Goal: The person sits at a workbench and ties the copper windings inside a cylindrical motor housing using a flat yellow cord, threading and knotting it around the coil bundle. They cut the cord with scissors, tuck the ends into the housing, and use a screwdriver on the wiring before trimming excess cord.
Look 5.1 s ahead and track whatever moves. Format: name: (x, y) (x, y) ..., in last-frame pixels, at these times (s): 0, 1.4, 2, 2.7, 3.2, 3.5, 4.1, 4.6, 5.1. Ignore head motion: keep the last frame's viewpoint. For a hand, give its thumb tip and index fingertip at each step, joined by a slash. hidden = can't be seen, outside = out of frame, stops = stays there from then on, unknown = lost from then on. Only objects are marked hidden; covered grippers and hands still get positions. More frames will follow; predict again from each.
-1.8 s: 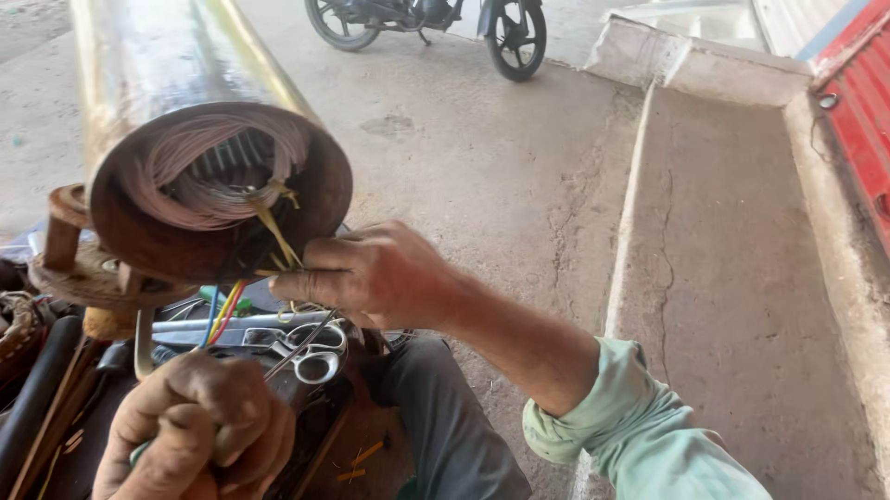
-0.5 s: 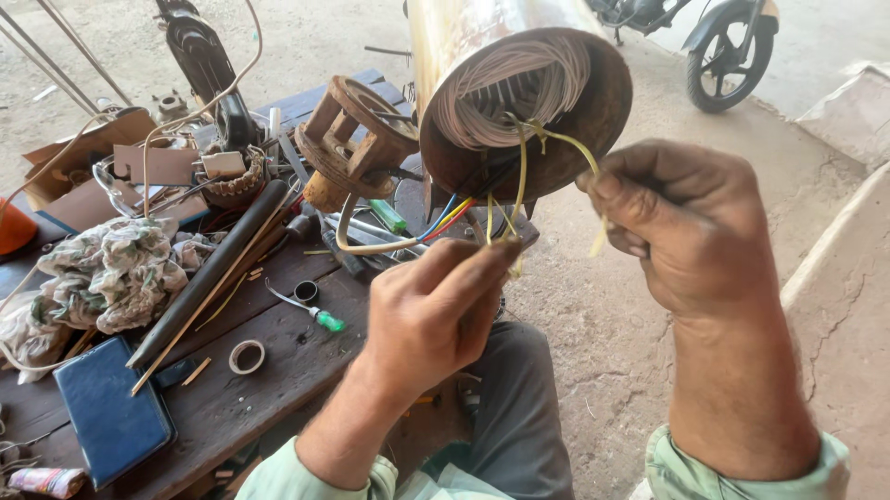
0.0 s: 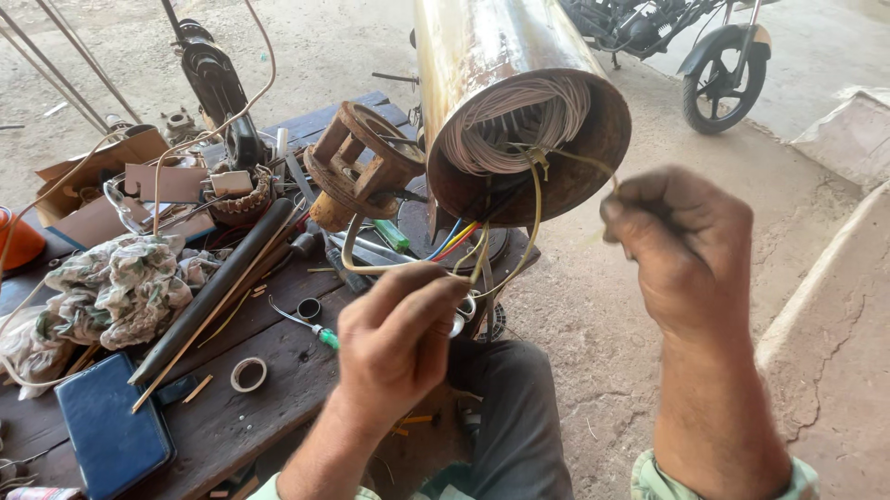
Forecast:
flat yellow cord: (533, 229) (523, 275) (490, 332) (531, 300) (516, 267) (527, 256) (591, 225) (613, 206) (634, 191)
cylindrical steel motor housing with windings: (512, 90) (512, 90) (512, 90) (512, 90) (512, 90) (530, 98) (522, 102) (507, 100) (517, 95)
white cable with red, yellow and blue leads: (406, 265) (406, 265) (406, 265) (406, 265) (406, 265) (406, 265) (406, 265) (446, 253) (432, 242)
left hand: (456, 295)/(466, 280) (446, 330)/(441, 284) (444, 329)/(460, 311) (463, 330)/(465, 319) (521, 332)/(505, 293) (594, 97)/(623, 41) (488, 99)/(483, 73) (453, 254)/(433, 222) (430, 250)/(418, 255)
right hand: (598, 221)/(592, 221) (551, 290)/(506, 290) outside (557, 294)/(548, 250) (499, 272)/(494, 272) (509, 255)/(507, 258) (567, 213)/(583, 220) (588, 194)/(603, 203) (603, 153)/(622, 93)

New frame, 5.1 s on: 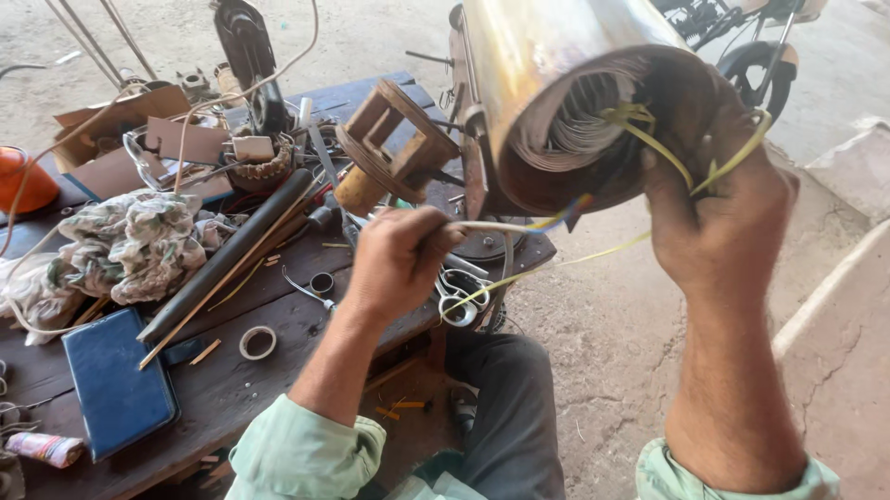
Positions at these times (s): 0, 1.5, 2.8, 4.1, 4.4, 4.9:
flat yellow cord: (691, 190) (640, 228) (644, 306) (619, 307) (619, 307) (644, 334)
cylindrical steel motor housing with windings: (577, 81) (580, 78) (558, 88) (587, 75) stops
white cable with red, yellow and blue leads: (466, 225) (446, 243) stops
left hand: (463, 232)/(450, 237) (613, 189)/(614, 133) (562, 159)/(583, 130) (578, 202)/(632, 108) (598, 271)/(623, 246) (575, 271)/(604, 252)
right hand: (662, 149)/(695, 87) (630, 233)/(632, 232) (642, 305)/(630, 285) (609, 322)/(604, 297) (610, 326)/(608, 299) (695, 299)/(642, 287)

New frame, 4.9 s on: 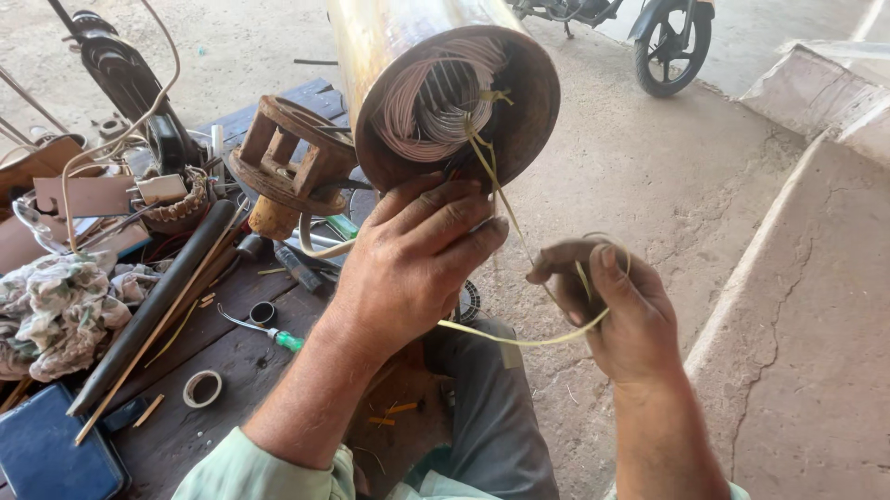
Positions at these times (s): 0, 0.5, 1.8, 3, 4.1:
flat yellow cord: (556, 299) (528, 281) (498, 195) (554, 254) (508, 156)
left hand: (472, 252)/(494, 227) (491, 272)/(507, 236) (473, 174)/(460, 169) (488, 182)/(483, 202) (428, 163)/(449, 207)
right hand: (593, 256)/(548, 253) (533, 296)/(513, 270) (474, 230)/(484, 208) (545, 258)/(543, 270) (521, 148)/(535, 149)

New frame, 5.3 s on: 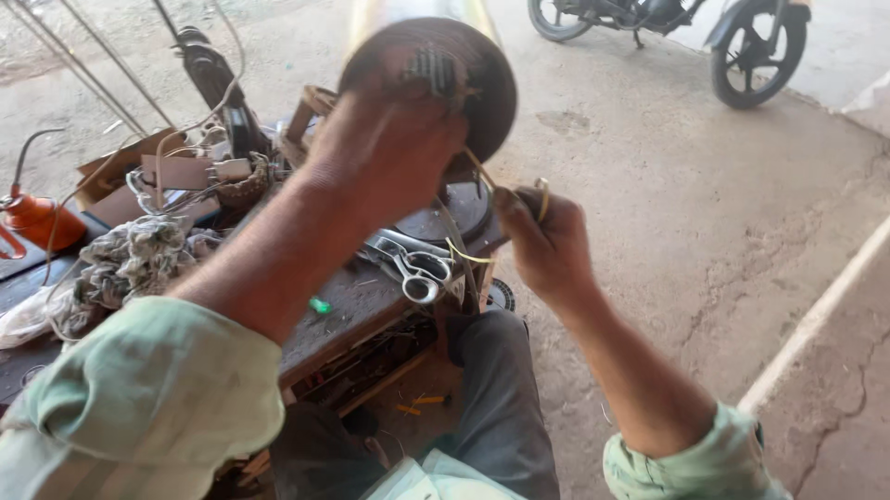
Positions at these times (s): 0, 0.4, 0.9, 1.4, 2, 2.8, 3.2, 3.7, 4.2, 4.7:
flat yellow cord: (498, 192) (505, 159) (451, 138) (445, 129) (441, 156) (476, 217) (499, 137) (455, 162) (484, 163) (494, 205)
left hand: (438, 142)/(443, 132) (473, 245)/(466, 228) (469, 241)/(467, 229) (449, 226)/(442, 221) (431, 219)/(428, 206) (402, 171)/(403, 140) (408, 191)/(405, 154) (407, 190)/(407, 168) (421, 215)/(415, 203) (403, 130)/(398, 133)
right hand: (504, 197)/(507, 233) (495, 155)/(534, 132) (497, 138)/(493, 125) (495, 132)/(498, 128) (443, 159)/(439, 141) (466, 231)/(473, 237) (485, 156)/(473, 160) (469, 143)/(473, 115) (468, 150)/(474, 143) (458, 180)/(460, 171)

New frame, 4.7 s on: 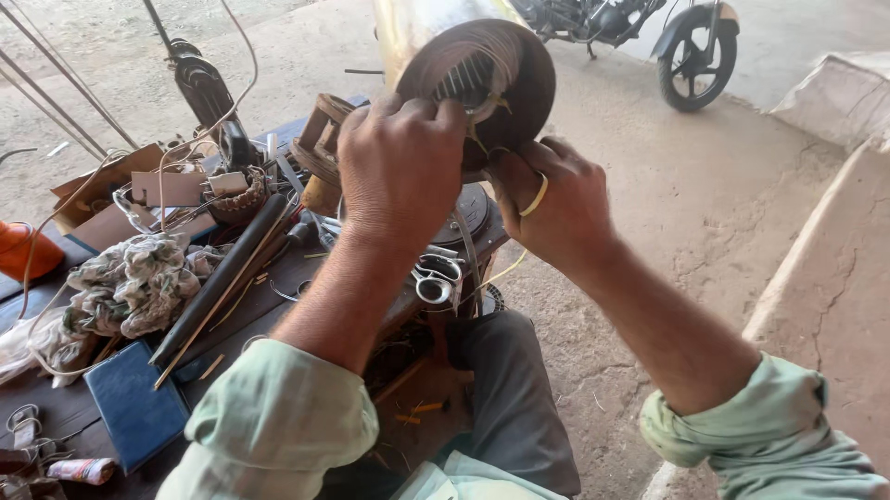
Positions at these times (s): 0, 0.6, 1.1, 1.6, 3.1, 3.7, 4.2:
flat yellow cord: (533, 194) (540, 201) (524, 236) (546, 168) (557, 132) (523, 188) (491, 149)
left hand: (444, 126)/(440, 129) (447, 106)/(429, 115) (504, 171)/(509, 171) (477, 202)/(481, 188) (454, 210)/(452, 193) (499, 271)/(503, 250) (492, 239)/(480, 231)
right hand: (494, 173)/(496, 165) (519, 179)/(516, 168) (512, 249)/(532, 248) (502, 200)/(487, 176) (516, 80)/(555, 94) (520, 213)/(539, 187) (481, 93)/(467, 92)

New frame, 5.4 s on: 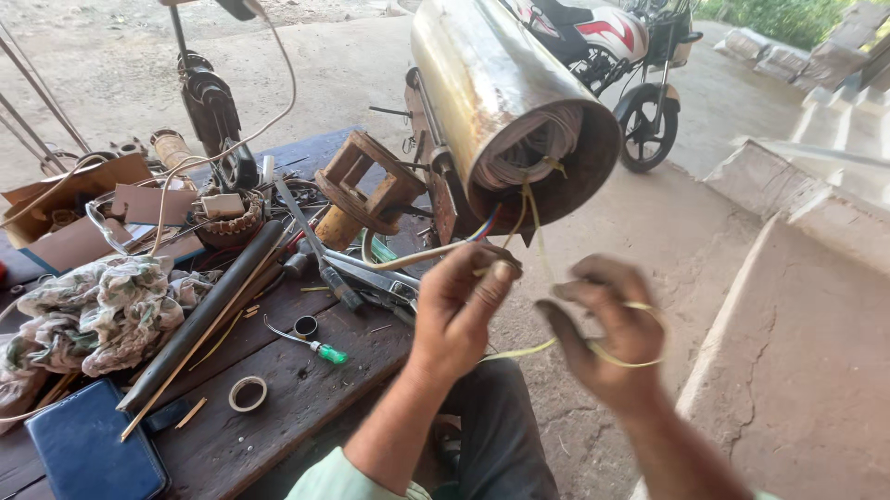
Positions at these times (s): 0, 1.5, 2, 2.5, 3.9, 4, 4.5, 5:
flat yellow cord: (553, 285) (538, 300) (516, 323) (522, 200) (435, 264) (430, 272) (423, 289) (400, 327)
large metal scissors: (392, 294) (433, 328) (543, 416) (503, 378) (525, 364) (513, 348) (506, 330) (483, 456)
left hand: (514, 273)/(513, 271) (536, 224)/(512, 180) (512, 253)/(507, 213) (518, 202)/(506, 203) (413, 264)/(408, 256) (409, 271)/(403, 264) (401, 288)/(394, 277) (359, 326)/(359, 316)
right hand: (539, 305)/(560, 292) (453, 328)/(466, 323) (594, 471)/(559, 458) (576, 420)/(507, 422) (609, 395)/(521, 398) (601, 384)/(519, 413) (591, 370)/(510, 412) (509, 472)/(507, 447)

